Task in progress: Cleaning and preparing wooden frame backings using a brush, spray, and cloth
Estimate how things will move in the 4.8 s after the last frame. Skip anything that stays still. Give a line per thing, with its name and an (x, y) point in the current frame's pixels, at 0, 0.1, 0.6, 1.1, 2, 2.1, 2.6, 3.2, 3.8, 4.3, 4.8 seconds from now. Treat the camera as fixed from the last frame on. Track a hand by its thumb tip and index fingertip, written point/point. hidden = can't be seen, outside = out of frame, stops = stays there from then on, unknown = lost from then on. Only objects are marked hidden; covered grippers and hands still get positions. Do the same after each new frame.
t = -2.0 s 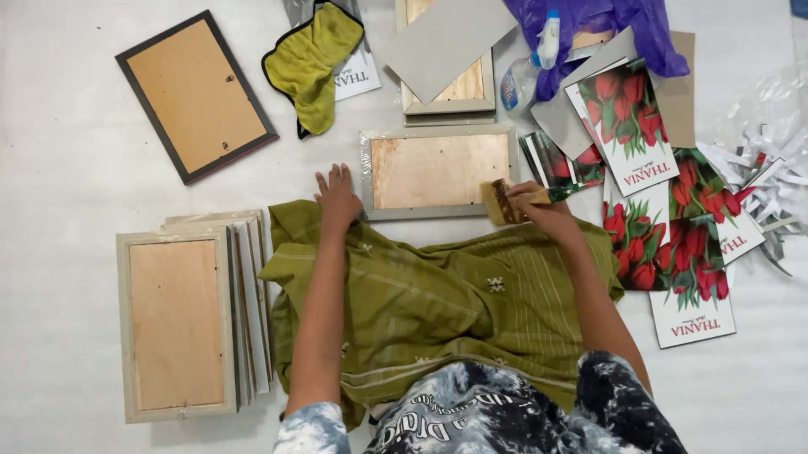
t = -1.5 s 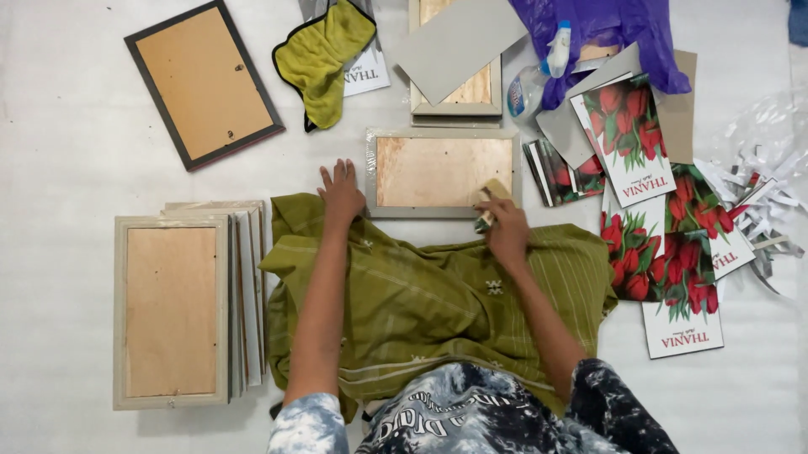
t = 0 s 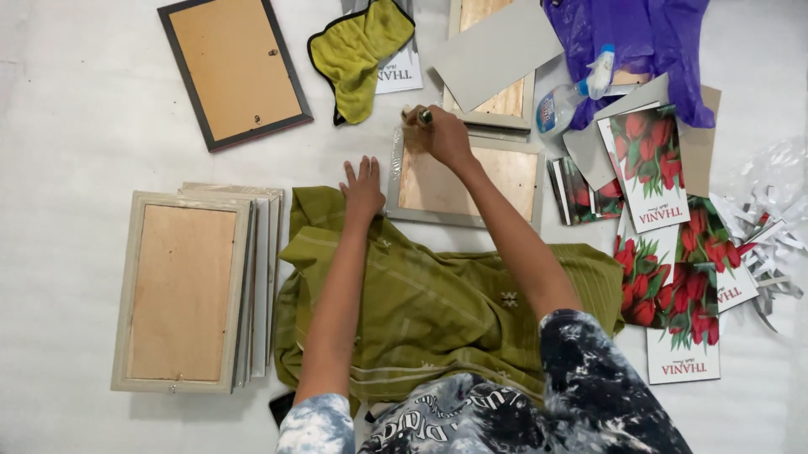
wide paintbrush with green-tipped handle: (417, 121) (411, 127) (424, 198) (416, 155) (411, 155) (413, 159) (488, 144) (574, 161) (566, 160) (579, 197) (551, 215)
right hand: (415, 129)/(415, 123) (407, 135)/(406, 129) (415, 195)/(412, 195) (411, 151)/(409, 151) (404, 152)/(402, 148) (405, 155)/(409, 148) (487, 140)/(495, 133) (565, 159)/(582, 160) (562, 152)/(570, 142) (560, 188)/(569, 174) (548, 205)/(560, 199)

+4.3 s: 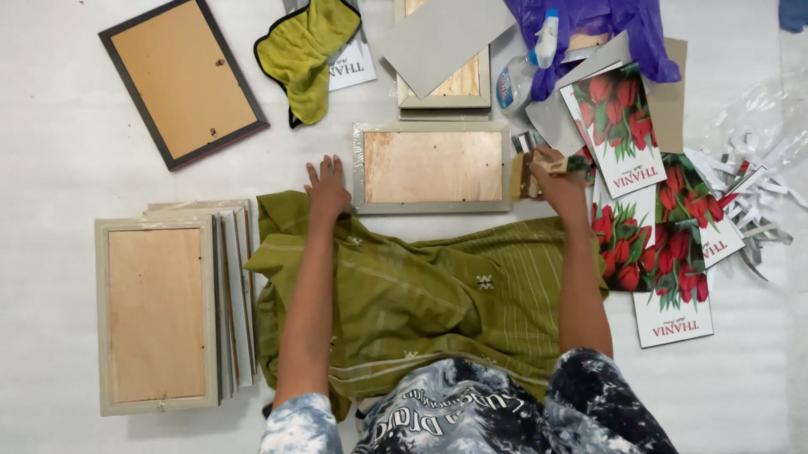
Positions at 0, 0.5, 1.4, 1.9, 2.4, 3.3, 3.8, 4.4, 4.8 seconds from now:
wide paintbrush with green-tipped handle: (542, 173) (517, 195) (430, 204) (375, 205) (386, 147) (463, 180) (450, 188) (503, 199) (405, 203)
right hand: (521, 166)/(530, 151) (511, 185)/(525, 177) (421, 196)/(424, 176) (363, 203)/(363, 179) (374, 143)/(378, 122) (448, 172)/(463, 166) (431, 186)/(433, 169) (495, 195)/(501, 176) (393, 199)/(391, 177)

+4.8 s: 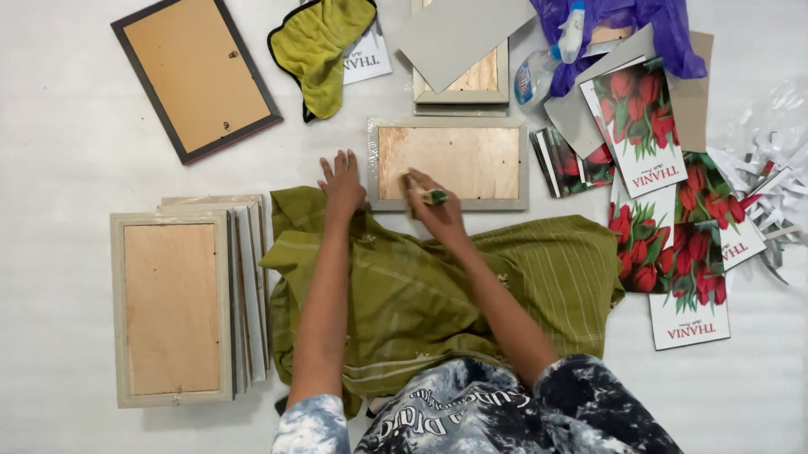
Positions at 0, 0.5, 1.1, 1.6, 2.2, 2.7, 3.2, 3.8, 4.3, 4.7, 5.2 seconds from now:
wide paintbrush with green-tipped handle: (420, 195) (535, 148) (418, 150) (478, 145) (389, 137) (411, 192) (465, 181) (493, 191) (541, 165) (566, 178) (567, 183)
right hand: (408, 191)/(407, 169) (528, 137)/(536, 116) (407, 148)/(407, 127) (473, 144)/(470, 119) (385, 142)/(373, 127) (403, 186)/(398, 174) (457, 195)/(451, 161) (488, 185)/(481, 177) (529, 175)/(542, 175) (554, 178)/(570, 170) (495, 173)/(514, 169)

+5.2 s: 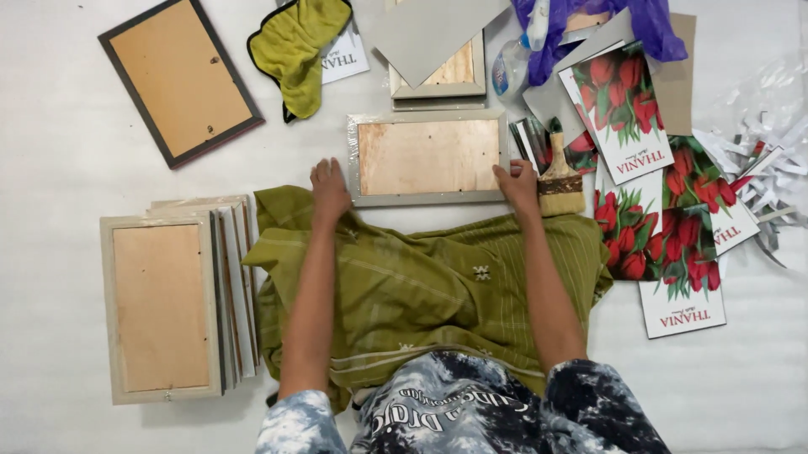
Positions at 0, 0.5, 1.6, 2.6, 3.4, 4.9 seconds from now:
grey frame with stained plywood back: (428, 158) (425, 160) (431, 159) (433, 159) (424, 166) (453, 260)
left hand: (347, 195)/(333, 161) (376, 179)/(342, 168) (376, 180)/(361, 143) (371, 171)/(352, 172) (378, 163)/(344, 164) (349, 239)/(330, 218)
right hand: (489, 169)/(509, 164) (487, 166)/(510, 165) (469, 171)/(513, 138) (471, 184)/(493, 137) (497, 154)/(514, 159) (554, 207)/(576, 189)

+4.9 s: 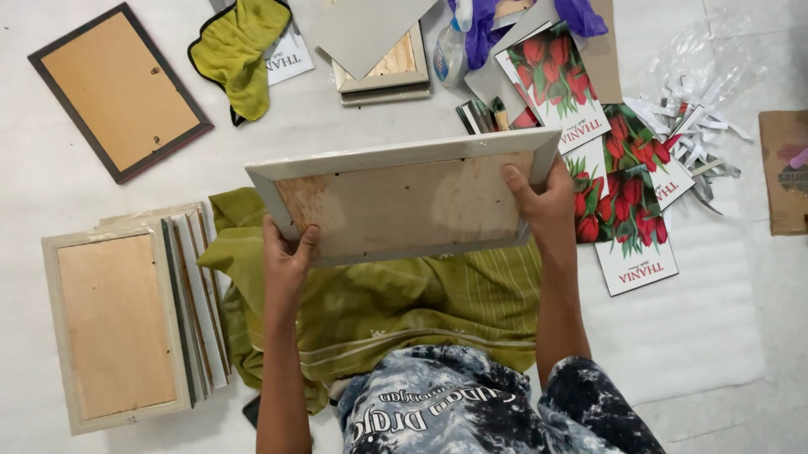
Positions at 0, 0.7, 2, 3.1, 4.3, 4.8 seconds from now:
grey frame with stained plywood back: (407, 202) (402, 202) (191, 179) (141, 301) (101, 356) (101, 356)
grey cardboard sheet: (372, 25) (372, 25) (372, 25) (372, 25) (359, 15) (351, 16)
left hand: (317, 229)/(296, 213) (426, 183)/(411, 155) (136, 336)/(79, 327) (142, 388)/(151, 410) (309, 63)/(304, 65) (315, 59)/(305, 57)
right hand: (503, 171)/(522, 155) (465, 179)/(489, 165) (165, 108)/(173, 90) (86, 231)/(73, 215) (386, 172)/(401, 161) (388, 178)/(406, 164)

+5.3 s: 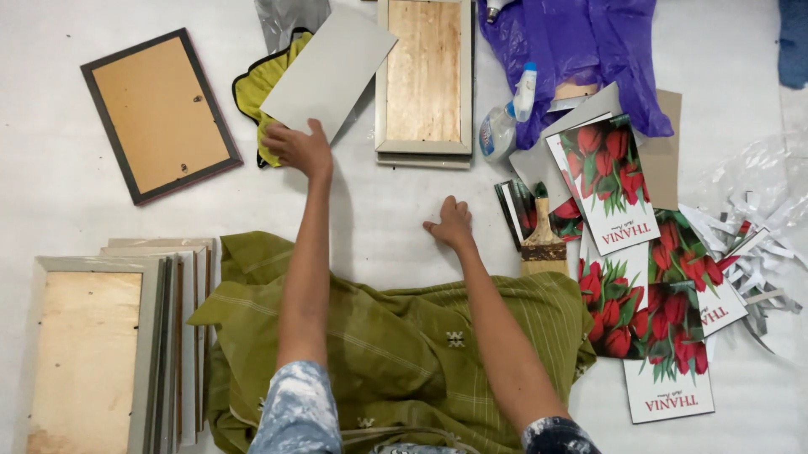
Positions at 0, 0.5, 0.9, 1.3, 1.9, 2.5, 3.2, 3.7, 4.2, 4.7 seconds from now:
wide paintbrush with green-tipped handle: (543, 238) (543, 238) (543, 238) (543, 238) (543, 238) (543, 238) (572, 246) (573, 243) (506, 300) (457, 312)
grey cardboard sheet: (328, 76) (353, 131) stops
cream frame with streaked plywood back: (424, 71) (422, 66) (433, 67) (379, 252) (434, 399) (441, 267) (437, 263) (445, 256) stops
left hand: (312, 120)/(270, 126) (413, 124)/(379, 115) (417, 99)/(399, 91) (334, 158)/(310, 140) (319, 267)/(330, 251) (363, 239)/(350, 225) (359, 241)/(347, 231) (344, 258)/(332, 227) (343, 263)/(329, 220) (350, 265)/(335, 221)
right hand: (422, 224)/(444, 210) (426, 223)/(448, 209) (428, 220)/(449, 206) (434, 222)/(452, 213) (529, 254)/(526, 229) (507, 243)/(514, 236) (532, 235)/(551, 227) (565, 223)/(573, 223) (509, 294)/(492, 281) (446, 290)/(453, 281)

